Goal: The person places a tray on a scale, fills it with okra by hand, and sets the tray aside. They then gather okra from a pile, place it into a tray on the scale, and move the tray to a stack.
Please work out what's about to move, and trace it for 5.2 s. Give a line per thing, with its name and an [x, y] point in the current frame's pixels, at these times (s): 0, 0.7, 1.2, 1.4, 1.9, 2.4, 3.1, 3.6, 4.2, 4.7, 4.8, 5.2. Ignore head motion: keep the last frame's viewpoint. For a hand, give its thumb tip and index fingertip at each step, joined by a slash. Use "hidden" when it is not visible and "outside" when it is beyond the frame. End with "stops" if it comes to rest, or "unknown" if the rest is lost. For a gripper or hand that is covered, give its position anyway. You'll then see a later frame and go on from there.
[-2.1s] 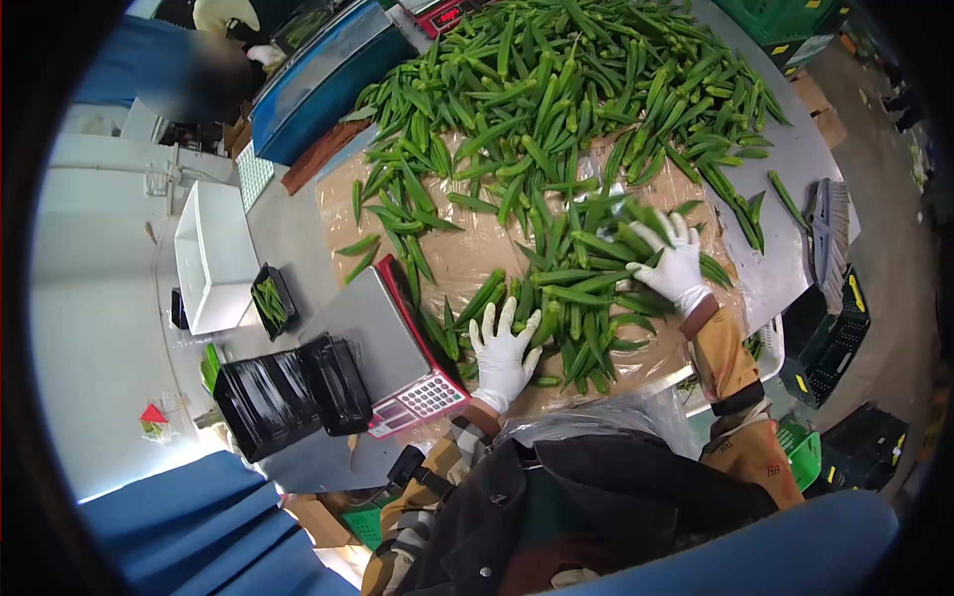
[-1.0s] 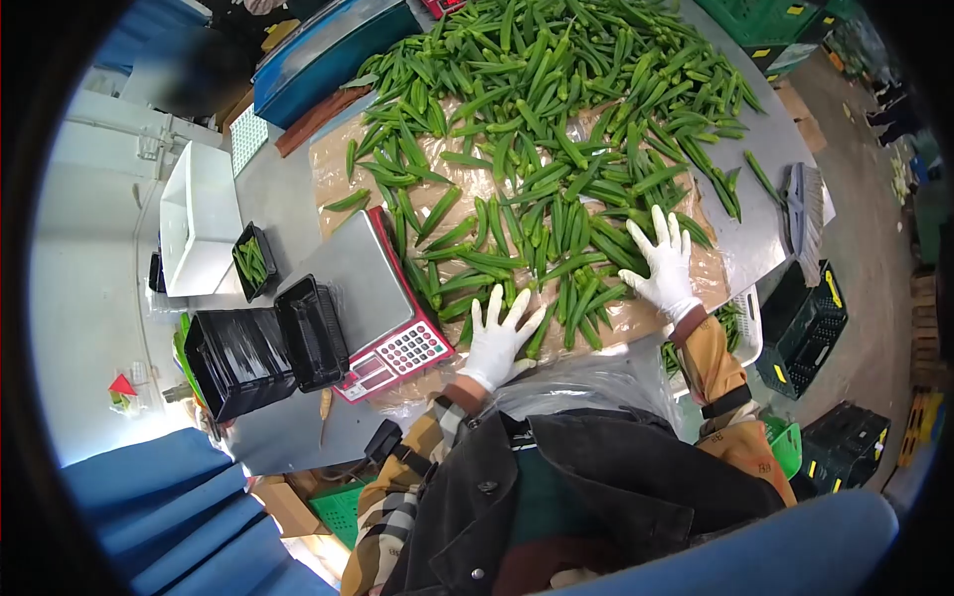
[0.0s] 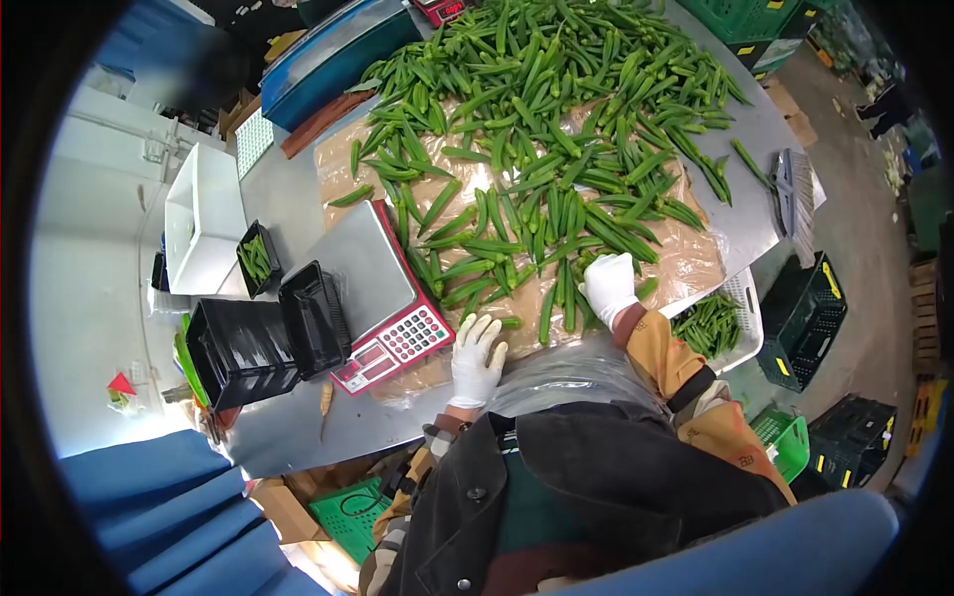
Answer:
bunch of okra pods: hidden hidden [500, 312] [548, 305] [476, 275] [469, 274] [492, 263] [465, 271] [399, 286] [318, 319] stops
left hand: [503, 346]/[498, 324] [501, 339]/[499, 318] [511, 321]/[504, 305] [549, 317]/[539, 298] [475, 290]/[468, 263] [481, 286]/[467, 267] [497, 276]/[479, 249] [486, 282]/[480, 269] [370, 303]/[365, 269] [278, 324]/[286, 309] [264, 345]/[265, 332] [265, 373]/[268, 363]
right hand: [587, 281]/[599, 274] [586, 261]/[588, 252] [644, 303]/[641, 283] [634, 311]/[637, 293] [571, 315]/[589, 280] [597, 314]/[606, 272] [618, 293]/[619, 259] [568, 284]/[572, 266] [381, 307]/[385, 276] [415, 293]/[413, 276] [523, 279]/[527, 258] [575, 295]/[584, 284]

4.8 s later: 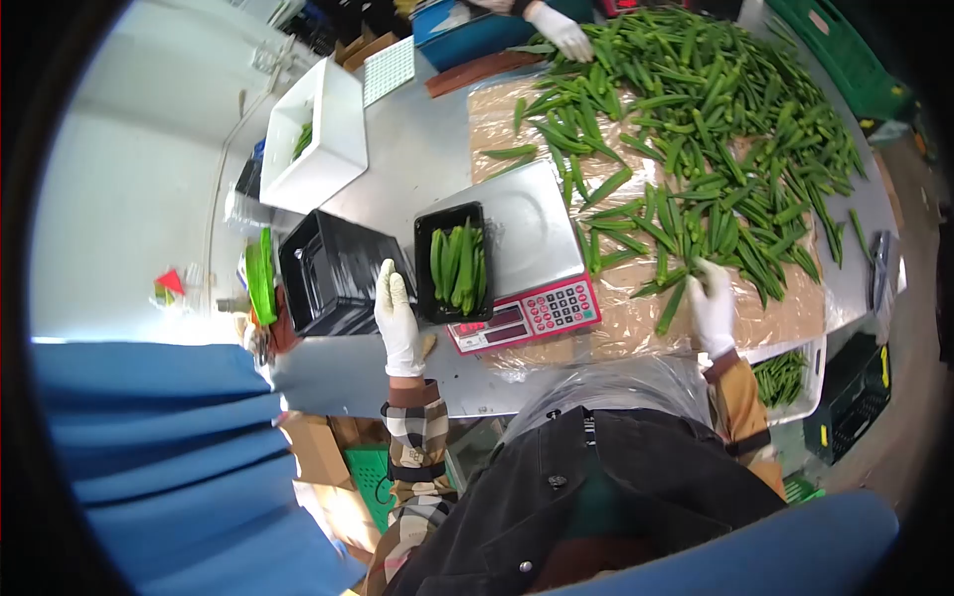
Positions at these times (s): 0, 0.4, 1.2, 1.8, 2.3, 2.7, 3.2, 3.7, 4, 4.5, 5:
black plastic tray: [453, 264] [453, 264] [482, 256] [441, 151] [431, 144] stops
black plastic tray: hidden hidden hidden hidden hidden [303, 280] [296, 225] [495, 258] stops
bunch of okra pods: [458, 265] [458, 265] [486, 257] [443, 154] [431, 144] stops
bunch of okra pods: hidden hidden hidden hidden hidden hidden hidden hidden hidden [670, 255] [679, 280]
left hand: [397, 277]/[395, 263] [382, 308]/[384, 298] [468, 311]/[459, 293] [423, 189]/[426, 185] [410, 166]/[394, 154] [331, 265]/[328, 270] [357, 269]/[351, 263] [597, 265]/[598, 239] [657, 238]/[668, 222] [666, 260]/[659, 239] [671, 286]/[670, 262]
right hand: [688, 282]/[695, 264] [711, 310]/[719, 302] [519, 308]/[526, 273] [668, 322]/[665, 314] [671, 313]/[683, 307] [672, 312]/[682, 307] [751, 281]/[757, 274] [748, 253]/[757, 232] [767, 241]/[773, 225] [772, 283]/[785, 265] [758, 292]/[771, 271]

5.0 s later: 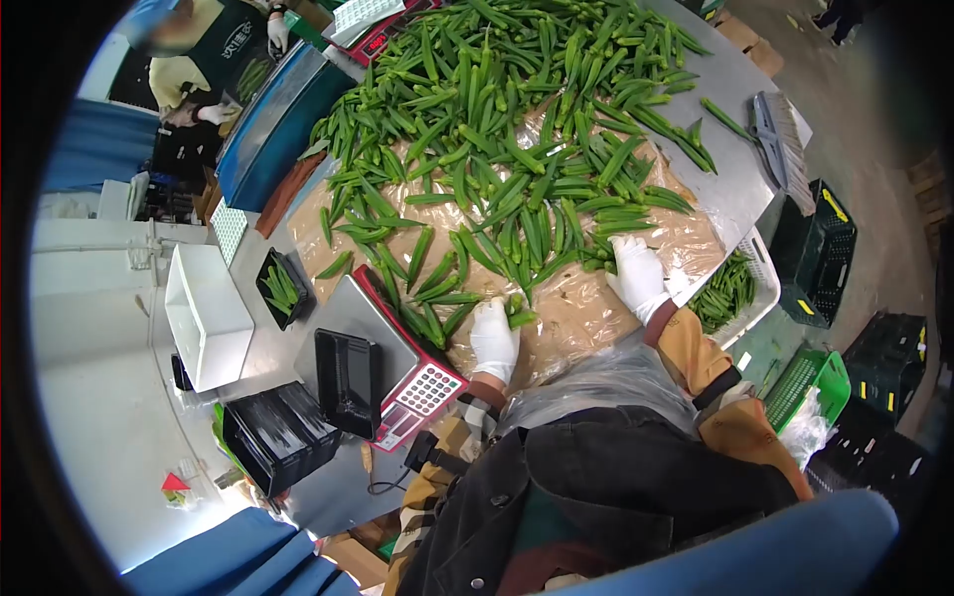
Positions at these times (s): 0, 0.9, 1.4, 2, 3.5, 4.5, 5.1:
bunch of okra pods: [517, 311] [458, 287] [500, 333] [450, 365] [322, 398] stops
left hand: [514, 320]/[501, 300] [482, 299]/[472, 290] [516, 331]/[519, 318] [420, 362]/[417, 332] [350, 417]/[341, 412] [339, 419]/[332, 411] [331, 432]/[324, 433]
right hand: [613, 272]/[618, 242] [621, 249]/[618, 224] [607, 256]/[607, 227] [453, 351]/[442, 338] [476, 323]/[475, 314] [449, 328]/[458, 315] [449, 333]/[455, 332]

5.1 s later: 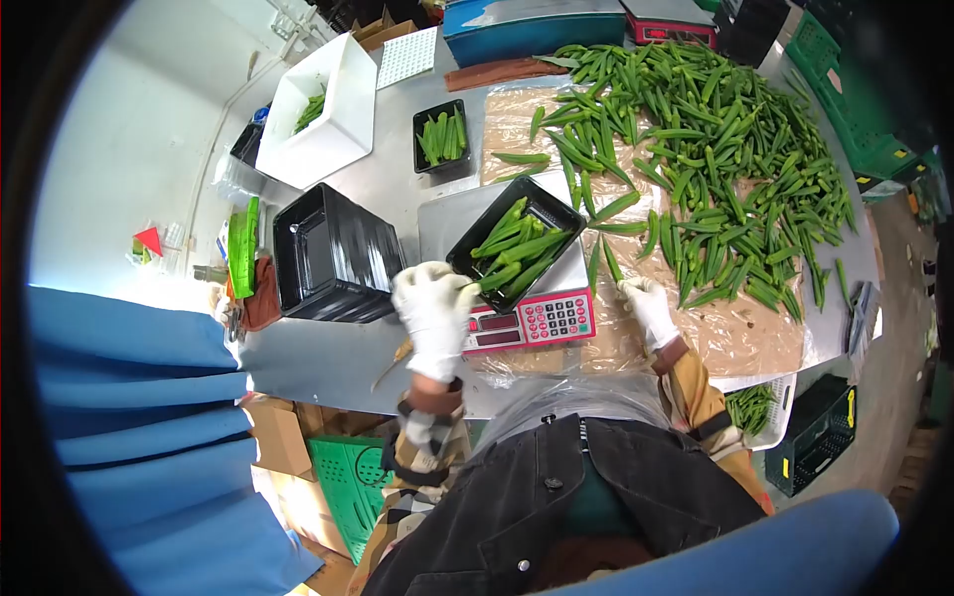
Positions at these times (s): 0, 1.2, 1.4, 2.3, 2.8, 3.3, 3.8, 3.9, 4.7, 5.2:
black plastic tray: [516, 243] [516, 243] [516, 243] [518, 238] [520, 237] [530, 226] [442, 132] stops
black plastic tray: hidden hidden hidden hidden hidden hidden hidden hidden [284, 239] [468, 254]
bunch of okra pods: [519, 249] [519, 249] [519, 249] [520, 241] [522, 241] [531, 230] [438, 131] stops
okra pod: [593, 265] [593, 265] [593, 265] [587, 244] hidden hidden hidden hidden hidden hidden
left hand: [472, 290]/[466, 285] [442, 273]/[426, 257] [449, 272]/[439, 253] [493, 283]/[490, 277] [387, 284]/[375, 273] [487, 255]/[483, 236] [429, 152]/[435, 157] [426, 153]/[427, 152] [303, 226]/[302, 232] [493, 279]/[494, 258]
right hand: [617, 283]/[619, 286] [716, 355]/[721, 348] [625, 310]/[629, 308] [591, 255]/[589, 254] [619, 347]/[624, 350] [632, 342]/[633, 353] [634, 338]/[635, 349] [633, 338]/[636, 348] [680, 345]/[680, 336] [769, 358]/[771, 353]

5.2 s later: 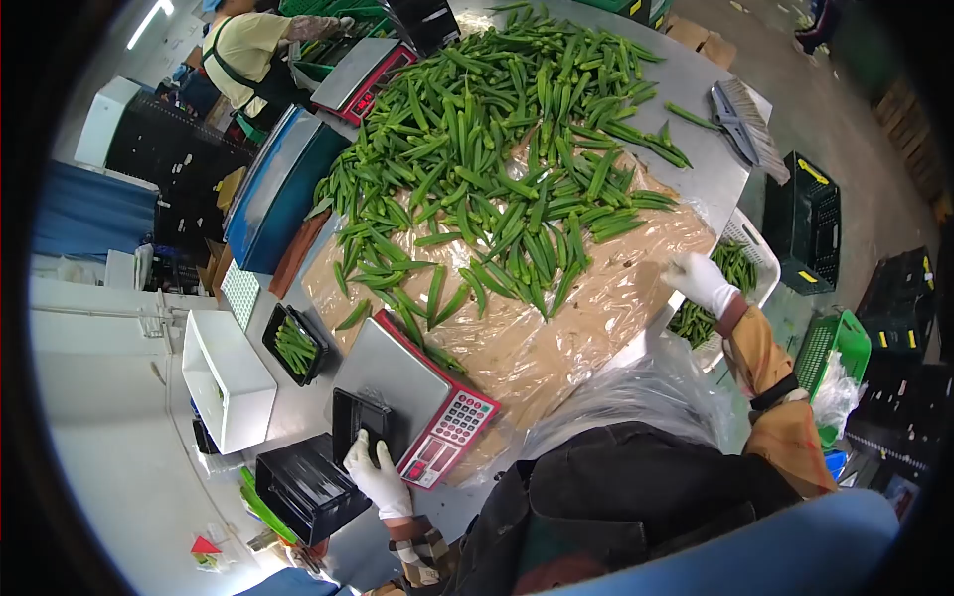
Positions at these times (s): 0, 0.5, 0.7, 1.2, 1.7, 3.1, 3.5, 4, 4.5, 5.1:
okra pod: hidden hidden hidden hidden hidden [573, 186] [595, 187] [714, 226] hidden hidden
small green leaf scrap: hidden hidden hidden hidden hidden hidden [566, 183] [566, 183] [567, 184] [645, 193]
left hand: [381, 445]/[369, 432] [473, 274]/[466, 256] [527, 269]/[522, 231] [535, 338]/[540, 310] [534, 245]/[520, 205] [540, 368]/[532, 349] [537, 367]/[530, 348] [536, 366]/[529, 348] [532, 368]/[522, 349] [527, 361]/[521, 342]
right hand: [663, 281]/[664, 270] [555, 241]/[560, 239] [553, 246]/[556, 248] [632, 261]/[634, 266] [555, 202]/[543, 163] [567, 208]/[581, 203] [610, 179]/[605, 180] [737, 226]/[736, 222] [588, 195]/[580, 181] [651, 197]/[651, 191]

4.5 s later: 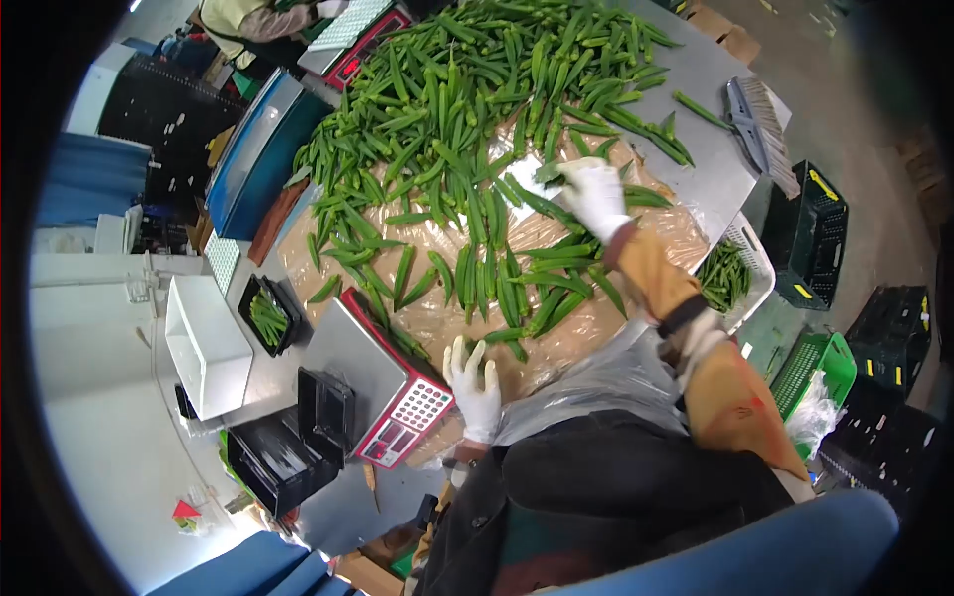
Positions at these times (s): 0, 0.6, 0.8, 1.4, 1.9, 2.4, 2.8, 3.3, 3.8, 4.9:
bunch of okra pods: hidden hidden hidden hidden [475, 280] [466, 275] [461, 284] [459, 354] [461, 353] [483, 336]
bunch of okra pods: hidden hidden hidden [557, 259] [557, 259] [536, 266] [537, 235] [537, 304] [665, 297] [708, 283]
small green leaf scrap: [549, 173] [637, 189] [674, 185] hidden hidden hidden hidden hidden hidden hidden
left hand: [491, 366]/[482, 347] [487, 359]/[482, 339] [486, 355]/[481, 334] [489, 352]/[483, 331] [513, 343]/[506, 323] [479, 290]/[452, 267] [475, 304]/[457, 283] [476, 359]/[455, 351] [476, 367]/[460, 349] [499, 344]/[488, 331]
right hand: [571, 187]/[564, 171] [644, 194]/[645, 187] [679, 201]/[678, 193] [629, 237]/[638, 236] [627, 287]/[634, 271] [553, 274]/[545, 250] [551, 242]/[534, 221] [553, 301]/[545, 284] [663, 304]/[663, 286] [698, 301]/[699, 290]

